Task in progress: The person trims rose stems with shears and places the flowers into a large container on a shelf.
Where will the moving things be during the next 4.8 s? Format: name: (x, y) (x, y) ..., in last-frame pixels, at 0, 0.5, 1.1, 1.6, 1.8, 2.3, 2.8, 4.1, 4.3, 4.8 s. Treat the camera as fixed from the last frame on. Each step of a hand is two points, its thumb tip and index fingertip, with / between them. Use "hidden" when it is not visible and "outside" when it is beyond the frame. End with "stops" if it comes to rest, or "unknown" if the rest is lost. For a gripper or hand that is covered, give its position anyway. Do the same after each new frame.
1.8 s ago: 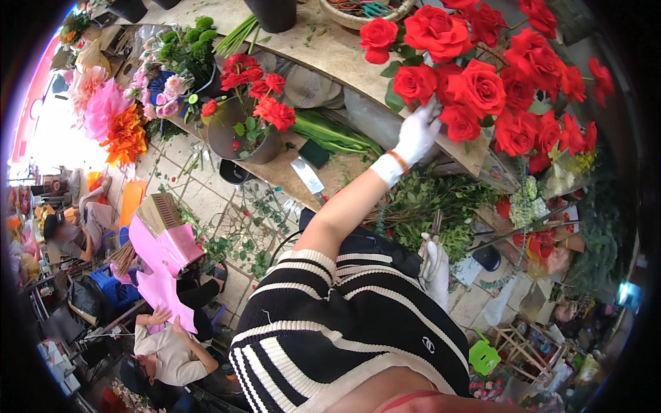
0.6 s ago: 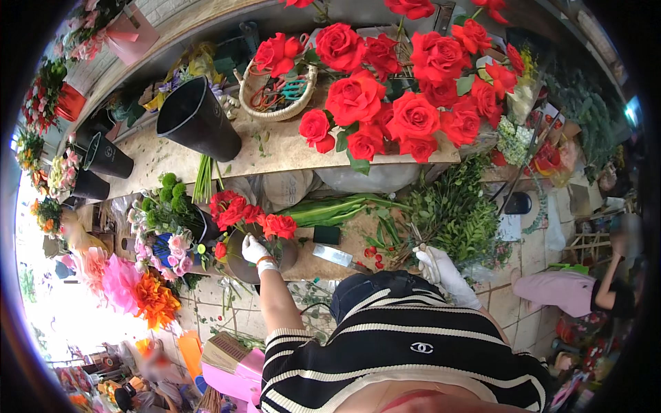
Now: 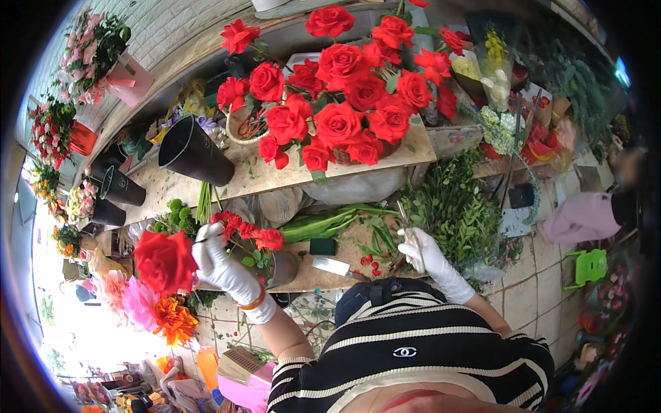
metal shears with pale handles: (410, 235) (442, 246) (468, 242) (470, 246) (476, 225) (458, 233) (453, 239) hidden hidden hidden
red rose with stem: (165, 261) (366, 208) (397, 208) (402, 213) (383, 207) (369, 215) (368, 217) (428, 144) (422, 138) (413, 136)
left hand: (209, 235)/(207, 225) (414, 231)/(418, 226) (438, 223)/(439, 213) (440, 230)/(441, 226) (427, 216)/(429, 213) (413, 207)/(415, 203) (410, 212)/(412, 207) (361, 162)/(362, 157) (358, 160)/(355, 152) (355, 164)/(354, 147)
right hand: (399, 248)/(400, 235) (432, 247)/(440, 228) (462, 253)/(462, 233) (467, 254)/(462, 235) (474, 231)/(479, 212) (462, 238)/(448, 237) (451, 241)/(443, 238) (394, 136)/(396, 134) (391, 134)/(396, 128) (392, 129)/(395, 127)

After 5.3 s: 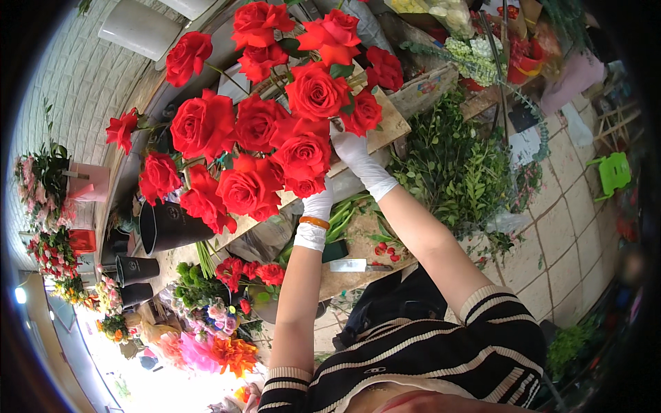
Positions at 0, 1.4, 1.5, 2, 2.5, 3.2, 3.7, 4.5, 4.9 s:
metal shears with pale handles: hidden hidden hidden (344, 285) (362, 258) (455, 261) hidden hidden hidden
left hand: (322, 171)/(312, 157) (331, 156)/(333, 153) (341, 166)/(340, 160) (304, 265)/(294, 248) (274, 289)/(269, 284) (257, 282)/(256, 281) (260, 295)/(260, 301) (255, 292)/(255, 294) (275, 270)/(275, 267)
right hand: (328, 128)/(331, 120) (348, 108)/(346, 97) (357, 105)/(356, 97) (335, 198)/(330, 191) (367, 265)/(361, 245) (450, 256)/(450, 256) (444, 255)/(443, 259) (451, 263)/(448, 264) (454, 259)/(451, 261)

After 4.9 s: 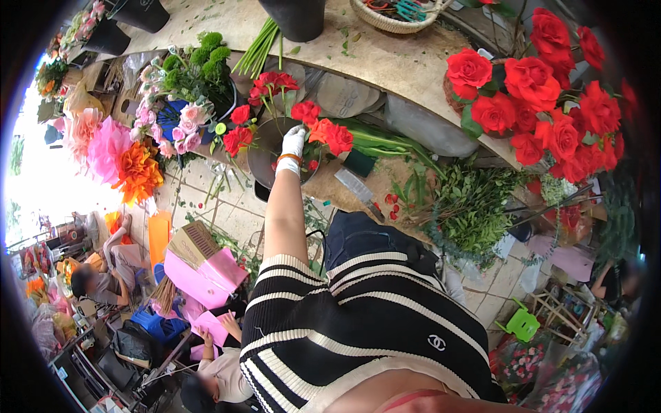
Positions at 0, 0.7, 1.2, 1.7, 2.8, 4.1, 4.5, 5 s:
metal shears with pale handles: hidden (451, 248) (497, 232) (516, 260) (513, 262) (502, 247) (504, 249) (475, 249)
red rose with stem: (305, 113) (248, 123) (481, 191) (542, 206) (519, 211) (512, 227) (512, 225) (514, 206)
left hand: (303, 128)/(303, 125) (267, 129)/(262, 126) (460, 194)/(468, 194) (535, 218)/(536, 209) (515, 228)/(517, 223) (512, 221)/(517, 216) (513, 224)/(516, 220) (496, 221)/(493, 221)
right hand: (445, 263)/(440, 262) (453, 241)/(448, 238) (484, 241)/(492, 225) (510, 265)/(511, 252) (520, 264)/(505, 255) (498, 250)/(500, 237) (500, 252)/(496, 245) (498, 234)/(511, 228)

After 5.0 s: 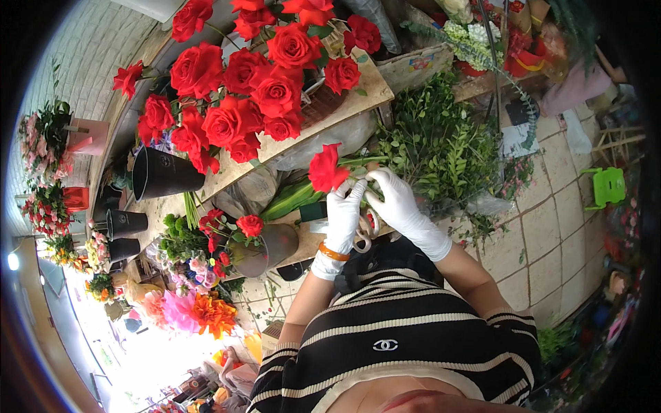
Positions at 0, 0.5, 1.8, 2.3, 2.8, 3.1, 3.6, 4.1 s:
metal shears with pale handles: (364, 225) (311, 247) (295, 253) (298, 257) (300, 260) (311, 250) (364, 225) (388, 204)
red rose with stem: (327, 169) (337, 119) (314, 93) (314, 93) (319, 95) stops
left hand: (361, 183)/(363, 184) (299, 216)/(302, 209) (275, 222)/(281, 218) (273, 225)/(280, 220) (271, 233)/(278, 228) (285, 222)/(287, 214) (339, 199)/(342, 181) (283, 210)/(282, 204)
right hand: (370, 193)/(371, 176) (331, 119)/(326, 106) (305, 97)/(314, 79) (310, 89)/(311, 77) (316, 93)/(316, 79) (344, 149)/(345, 140) (370, 231)/(364, 199) (388, 219)/(384, 197)

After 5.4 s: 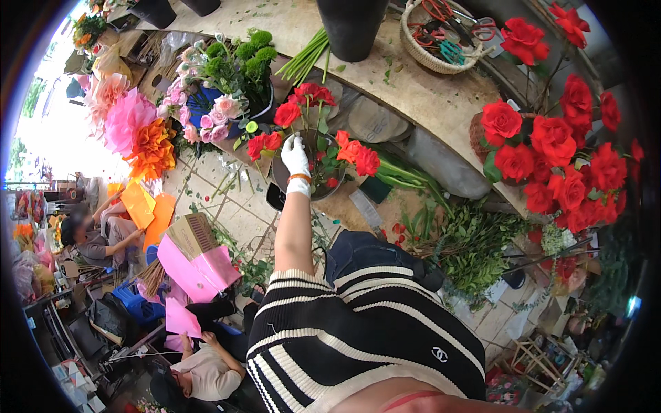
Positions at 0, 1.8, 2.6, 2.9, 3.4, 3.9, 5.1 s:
metal shears with pale handles: hidden (544, 295) (553, 319) (516, 288) (506, 268) (511, 264) (476, 247)
red rose with stem: (288, 113) (519, 275) (527, 284) (541, 236) (511, 194) (509, 123) (380, 95)
left hand: (298, 137)/(298, 134) (501, 269)/(509, 261) (513, 288)/(515, 283) (529, 279)/(532, 273) (510, 269)/(513, 261) (510, 204)/(511, 196) (440, 157)/(441, 150)
right hand: (440, 295)/(442, 292) (533, 294)/(546, 284) (541, 312)/(556, 305) (508, 289)/(517, 278) (498, 270)/(505, 258) (502, 262)/(513, 249) (467, 253)/(466, 244)

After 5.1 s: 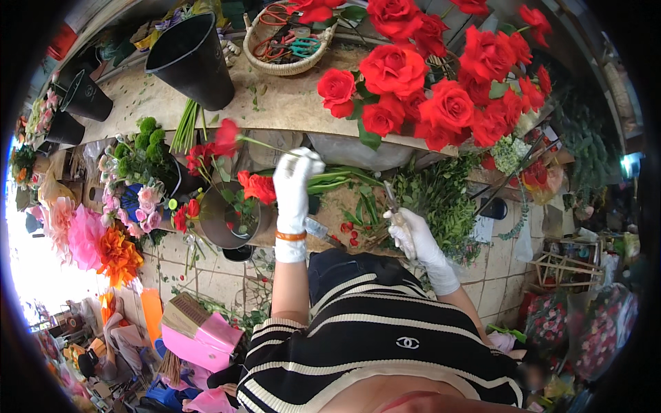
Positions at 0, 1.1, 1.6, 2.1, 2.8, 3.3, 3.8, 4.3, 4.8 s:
metal shears with pale handles: (398, 217) (424, 246) (425, 250) (427, 248) (431, 248) (432, 249) (434, 254) (431, 258) (435, 251)
red rose with stem: (226, 137) (330, 41) (349, 39) (355, 43) (359, 48) (364, 49) (358, 50) (343, 34) (333, 36)
left hand: (306, 157)/(306, 149) (367, 77)/(371, 67) (376, 76)/(377, 65) (373, 79)/(375, 68) (374, 81)/(376, 69) (376, 79)/(378, 67) (376, 75)/(377, 64) (339, 50)/(345, 42) (305, 26)/(337, 29)
right hand: (389, 227)/(387, 219) (420, 245)/(417, 243) (421, 243)/(418, 242) (423, 241)/(421, 239) (425, 241)/(424, 241) (432, 240)/(428, 239) (433, 247)/(428, 245) (432, 252)/(424, 251) (436, 247)/(428, 246)

